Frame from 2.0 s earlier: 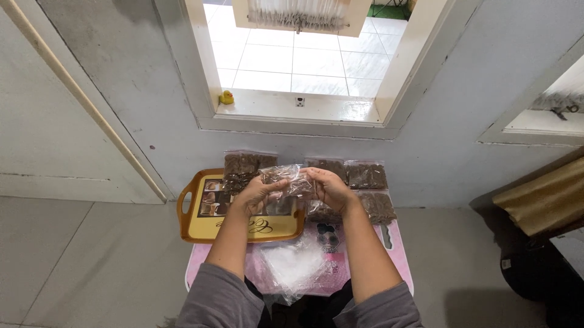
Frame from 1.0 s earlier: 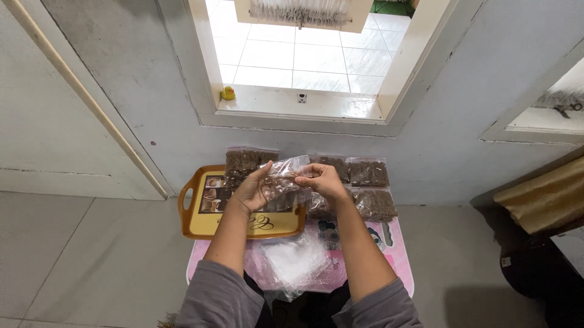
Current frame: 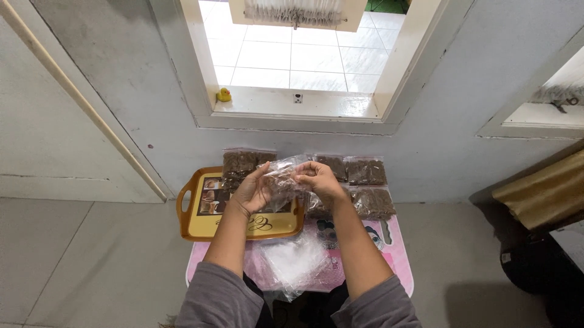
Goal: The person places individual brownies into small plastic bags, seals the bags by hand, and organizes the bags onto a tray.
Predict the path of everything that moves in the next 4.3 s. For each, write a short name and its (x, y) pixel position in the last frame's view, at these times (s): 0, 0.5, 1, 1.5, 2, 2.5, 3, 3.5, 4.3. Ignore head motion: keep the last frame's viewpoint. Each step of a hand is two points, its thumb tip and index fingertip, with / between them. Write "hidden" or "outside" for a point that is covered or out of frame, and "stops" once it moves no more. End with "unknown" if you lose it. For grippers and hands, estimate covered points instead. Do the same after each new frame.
clear plastic zip bag: (284, 178) (283, 177) (283, 181) (284, 181) (267, 173) (251, 175) (252, 169) (251, 163) (270, 170)
small wrapped brownie: (276, 182) (273, 176) (274, 177) (274, 176) (251, 168) (236, 173) (236, 169) (239, 164) (254, 165)
small wrapped brownie: hidden hidden hidden hidden (282, 198) (274, 193) (282, 185) (304, 167) (316, 164)
left hand: (270, 160)/(284, 169) (282, 180)/(282, 170) (285, 184)/(285, 176) (285, 181)/(283, 177) (264, 170)/(261, 168) (236, 165)/(241, 167) (237, 165)/(238, 163) (251, 172)/(245, 163) (260, 174)/(259, 167)
right hand: (293, 178)/(296, 169) (298, 170)/(301, 167) (296, 184)/(296, 178) (293, 174)/(296, 173) (306, 160)/(305, 161) (282, 203)/(285, 184) (285, 173)/(285, 174) (293, 164)/(302, 160) (325, 154)/(319, 157)

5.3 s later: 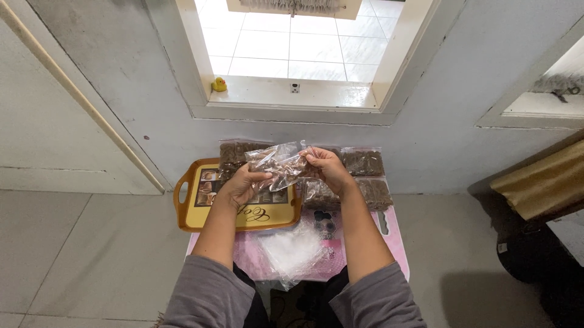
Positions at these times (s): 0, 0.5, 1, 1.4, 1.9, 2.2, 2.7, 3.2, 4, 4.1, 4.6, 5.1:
clear plastic zip bag: (276, 165) (278, 166) (281, 168) (279, 167) (278, 166) (278, 167) (276, 165) (270, 154) (278, 161) (278, 162) (283, 170) (279, 171)
small wrapped brownie: (261, 161) (265, 163) (267, 160) (269, 160) (269, 161) (269, 161) (266, 161) (256, 150) (266, 163) (266, 165) (270, 172) (268, 175)
small wrapped brownie: (303, 164) (299, 166) (286, 175) (284, 176) (281, 175) (279, 178) (278, 177) (272, 169) (290, 163) (289, 165) (296, 172) (292, 174)
left hand: (271, 176)/(266, 165) (276, 179)/(272, 164) (264, 161)/(266, 162) (257, 158)/(268, 160) (257, 158)/(270, 159) (258, 159)/(271, 161) (272, 176)/(271, 162) (266, 166)/(260, 154) (268, 171)/(264, 158) (275, 171)/(270, 159) (284, 175)/(280, 165) (277, 164)/(276, 163)
right hand: (307, 156)/(302, 154) (304, 154)/(301, 153) (295, 170)/(298, 164) (298, 170)/(298, 161) (291, 179)/(291, 160) (286, 181)/(289, 160) (283, 185)/(286, 164) (295, 155)/(305, 151) (285, 171)/(286, 160) (284, 173)/(284, 164) (284, 178)/(285, 169) (284, 184)/(285, 170)

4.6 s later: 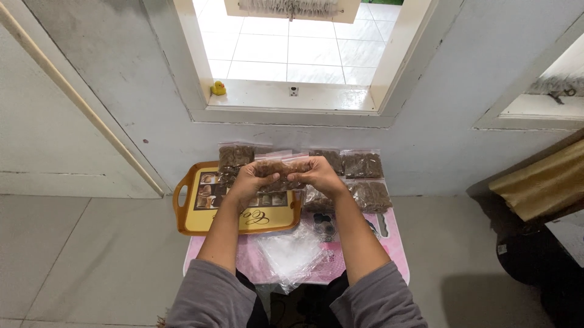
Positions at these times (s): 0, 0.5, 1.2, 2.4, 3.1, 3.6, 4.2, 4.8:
left hand: (283, 176)/(279, 166) (275, 165)/(275, 164) (271, 163)/(273, 162) (278, 170)/(275, 166) (272, 162)/(275, 163) (271, 166)/(275, 165) (283, 183)/(281, 172) (280, 170)/(280, 166)
right hand: (283, 178)/(283, 169) (282, 185)/(283, 171) (282, 170)/(283, 164) (287, 169)/(287, 165) (287, 166)/(287, 161) (296, 164)/(292, 161) (288, 183)/(288, 169) (292, 169)/(291, 168)

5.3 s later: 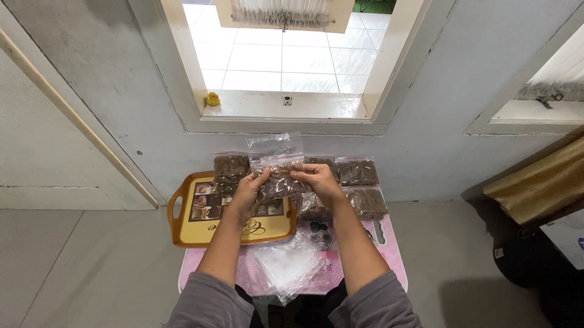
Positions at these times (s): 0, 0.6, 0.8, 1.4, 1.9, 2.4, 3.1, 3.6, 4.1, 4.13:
clear plastic zip bag: (277, 169) (280, 176) (281, 178) (281, 180) (284, 188) (283, 189) (283, 186) (285, 183) (292, 177) (290, 177)
small wrapped brownie: (266, 183) (268, 187) (270, 187) (268, 190) (271, 193) (269, 194) (268, 193) (273, 190) (282, 180) (281, 180)
small wrapped brownie: (291, 180) (294, 184) (295, 185) (294, 189) (297, 193) (297, 194) (296, 192) (298, 188) (303, 179) (302, 179)
left hand: (270, 170)/(273, 171) (270, 176)/(274, 175) (271, 173)/(276, 172) (272, 173)/(276, 176) (266, 171)/(275, 166) (261, 172)/(267, 172) (265, 175)/(258, 178) (264, 173)/(259, 179) (250, 163)/(256, 163) (257, 165)/(261, 164)
right hand: (289, 175)/(289, 169) (285, 178)/(288, 174) (286, 176)/(288, 173) (292, 178)/(290, 172) (295, 174)/(292, 165) (307, 174)/(305, 177) (310, 170)/(308, 174) (287, 178)/(289, 175) (292, 176)/(292, 170) (291, 175)/(291, 169)

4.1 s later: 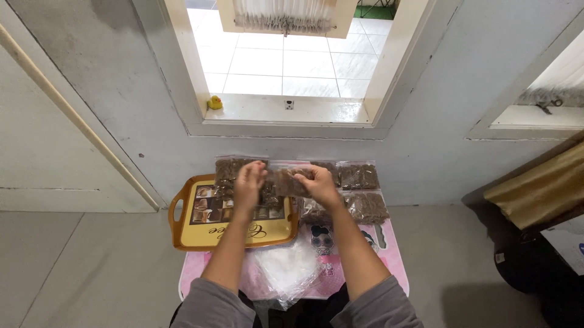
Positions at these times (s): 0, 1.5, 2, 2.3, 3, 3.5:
clear plastic zip bag: (291, 180) (276, 181) (275, 181) (277, 184) (282, 181) (281, 181)
small wrapped brownie: (282, 183) (264, 186) (262, 185) (264, 187) (269, 185) (269, 185)
small wrapped brownie: (302, 182) (288, 182) (288, 182) (291, 184) stops
left hand: (258, 168)/(262, 166) (276, 177)/(279, 177) (281, 186)/(279, 178) (282, 182)/(281, 181) (278, 193)/(279, 184) (276, 177)/(279, 179)
right hand: (291, 178)/(291, 172) (283, 192)/(285, 183) (284, 187)/(285, 180) (287, 187)/(288, 180) (288, 181)/(291, 179) (285, 180)/(289, 177)

